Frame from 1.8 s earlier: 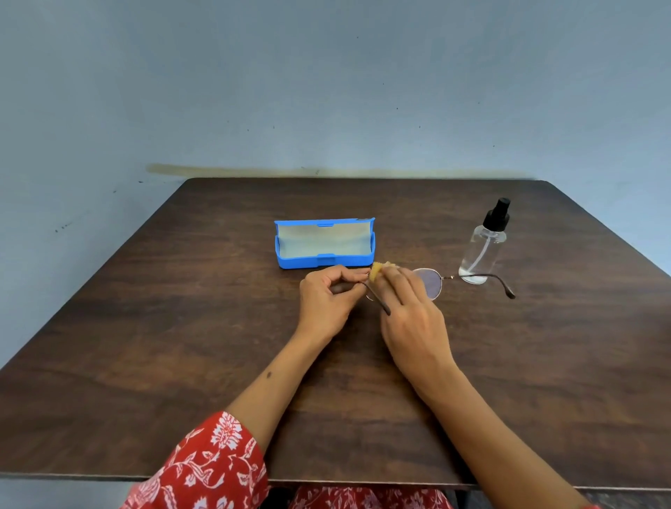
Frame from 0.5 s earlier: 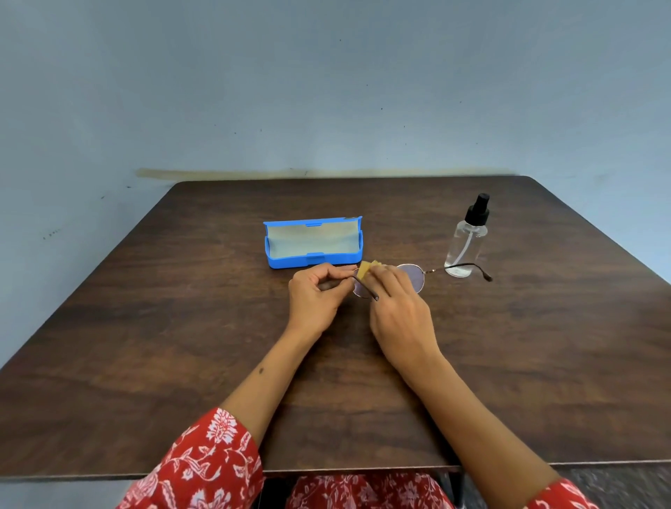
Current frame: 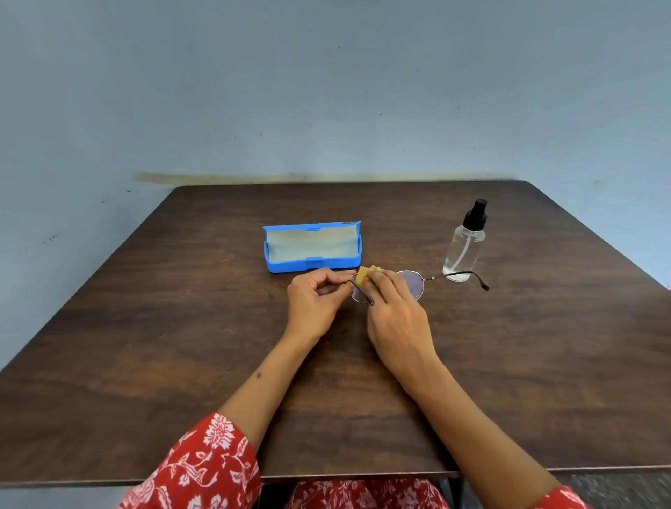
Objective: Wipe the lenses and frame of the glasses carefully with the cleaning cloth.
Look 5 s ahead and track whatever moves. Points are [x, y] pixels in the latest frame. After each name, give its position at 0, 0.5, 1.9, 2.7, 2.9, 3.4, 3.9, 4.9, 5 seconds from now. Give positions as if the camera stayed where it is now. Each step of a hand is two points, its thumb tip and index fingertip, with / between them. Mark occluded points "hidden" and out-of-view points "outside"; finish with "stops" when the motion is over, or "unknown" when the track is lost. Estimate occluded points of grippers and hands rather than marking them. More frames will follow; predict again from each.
metal-framed eyeglasses: [392, 283] [390, 284] [389, 279] [378, 279] [382, 276] [382, 278] [380, 273] [388, 278] [387, 279]
yellow cleaning cloth: [365, 274] [364, 278] [365, 277] [381, 266] [360, 279] [352, 295] [354, 293] [366, 273] [362, 274]
right hand: [376, 296]/[368, 283] [372, 301]/[363, 290] [373, 297]/[364, 287] [400, 278]/[389, 260] [369, 300]/[351, 284] [364, 301]/[353, 299] [368, 301]/[358, 299] [376, 293]/[369, 283] [368, 302]/[360, 285]

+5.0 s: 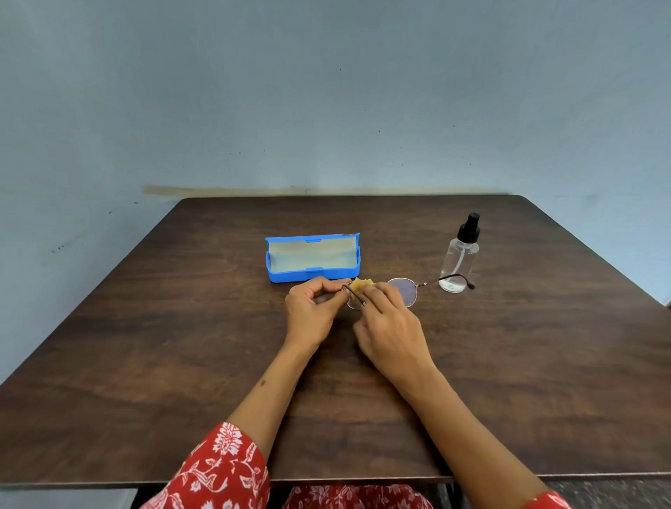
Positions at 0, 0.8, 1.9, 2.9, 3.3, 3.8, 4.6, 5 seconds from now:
yellow cleaning cloth: [361, 284] [362, 283] [363, 281] [363, 279] [361, 281] [357, 291] [360, 285] [346, 309]
right hand: [366, 312]/[358, 295] [371, 305]/[365, 292] [373, 302]/[367, 289] [373, 299]/[368, 287] [371, 301]/[365, 290] [367, 309]/[360, 299] [369, 300]/[362, 289] [363, 320]/[355, 318]

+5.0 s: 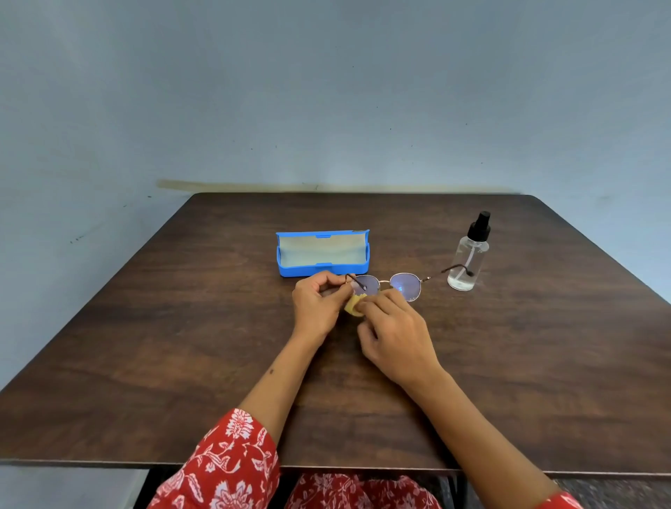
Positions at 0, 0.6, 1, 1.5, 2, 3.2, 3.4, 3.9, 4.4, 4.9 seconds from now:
yellow cleaning cloth: [354, 304] [404, 276] [404, 280] [393, 282] [407, 277] [401, 278] [402, 280] [411, 287] [417, 283] [418, 285]
right hand: [371, 315]/[363, 313] [413, 292]/[409, 273] [405, 305]/[404, 287] [400, 307]/[395, 288] [408, 311]/[405, 284] [406, 308]/[401, 284] [406, 306]/[400, 283] [420, 295]/[412, 286] [427, 290]/[420, 277] [427, 292]/[419, 279]

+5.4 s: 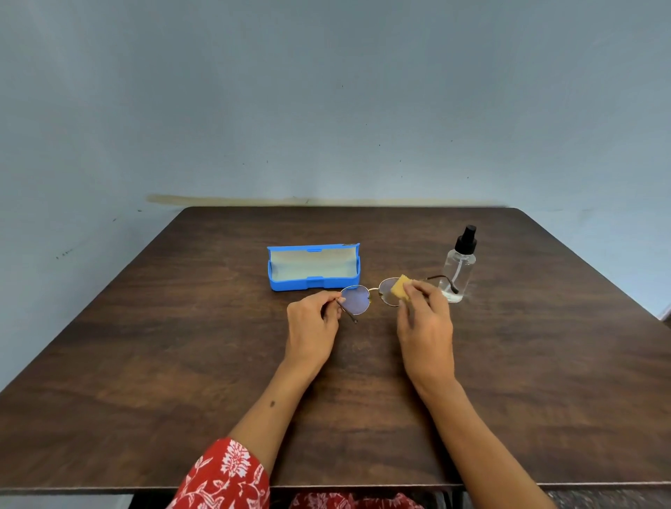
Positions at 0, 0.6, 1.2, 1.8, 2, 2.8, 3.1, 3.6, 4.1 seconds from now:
yellow cleaning cloth: [402, 288] [402, 291] [387, 296] [395, 291] [385, 302] [394, 292] [385, 308] [414, 283] [411, 305]
right hand: [403, 304]/[404, 283] [402, 312]/[403, 300] [389, 323]/[387, 309] [398, 315]/[394, 298] [389, 325]/[387, 319] [398, 325]/[392, 301] [390, 329]/[390, 324] [418, 295]/[415, 281] [428, 293]/[417, 293]

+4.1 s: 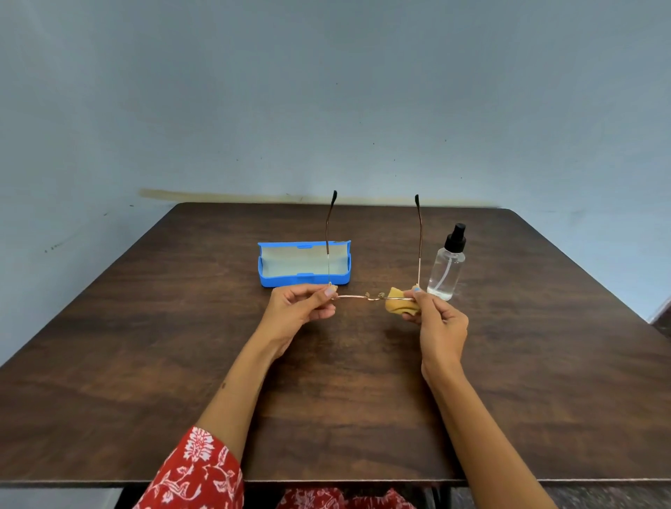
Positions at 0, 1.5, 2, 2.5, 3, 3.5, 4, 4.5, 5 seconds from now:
metal-framed eyeglasses: [374, 296] [363, 277] [358, 275] [355, 273] [353, 271] [356, 274] [358, 274] [354, 274] [353, 276]
yellow cleaning cloth: [399, 302] [344, 273] [337, 272] [332, 276] [327, 280] [345, 265] [344, 263] [327, 275] [322, 279]
left hand: [331, 291]/[335, 288] [319, 280]/[323, 286] [316, 278]/[320, 283] [312, 277]/[317, 283] stops
right hand: [417, 290]/[406, 291] [350, 283]/[344, 272] [333, 291]/[337, 274] [332, 294]/[331, 281] [329, 298]/[326, 285] [347, 283]/[343, 270] [349, 286]/[343, 268] [333, 294]/[326, 278] [331, 299]/[320, 285]

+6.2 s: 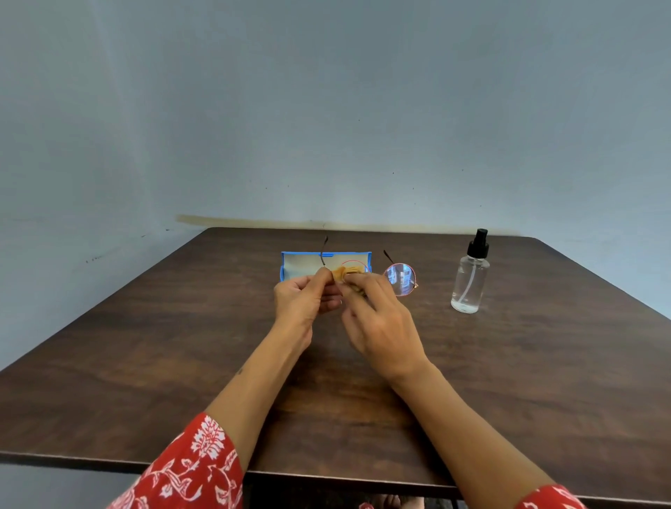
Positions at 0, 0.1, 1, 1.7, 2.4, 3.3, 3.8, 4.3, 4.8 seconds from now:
metal-framed eyeglasses: [377, 276] [376, 272] [375, 267] [374, 270] [375, 270] [358, 263] [361, 267] stops
yellow cleaning cloth: [346, 273] [356, 270] [362, 259] [349, 275] [357, 262] [389, 259] [399, 256] stops
left hand: [334, 273]/[339, 279] [331, 274]/[337, 278] [329, 272]/[337, 276] [329, 274]/[335, 277] [329, 274]/[335, 278] [316, 266]/[323, 270] [318, 267]/[324, 272] stops
right hand: [353, 294]/[345, 279] [364, 287]/[356, 273] [372, 284]/[364, 263] [358, 297]/[349, 281] [368, 279]/[359, 264] [389, 281]/[387, 261] [400, 277]/[399, 257] [404, 278]/[402, 259] [398, 280]/[397, 257]

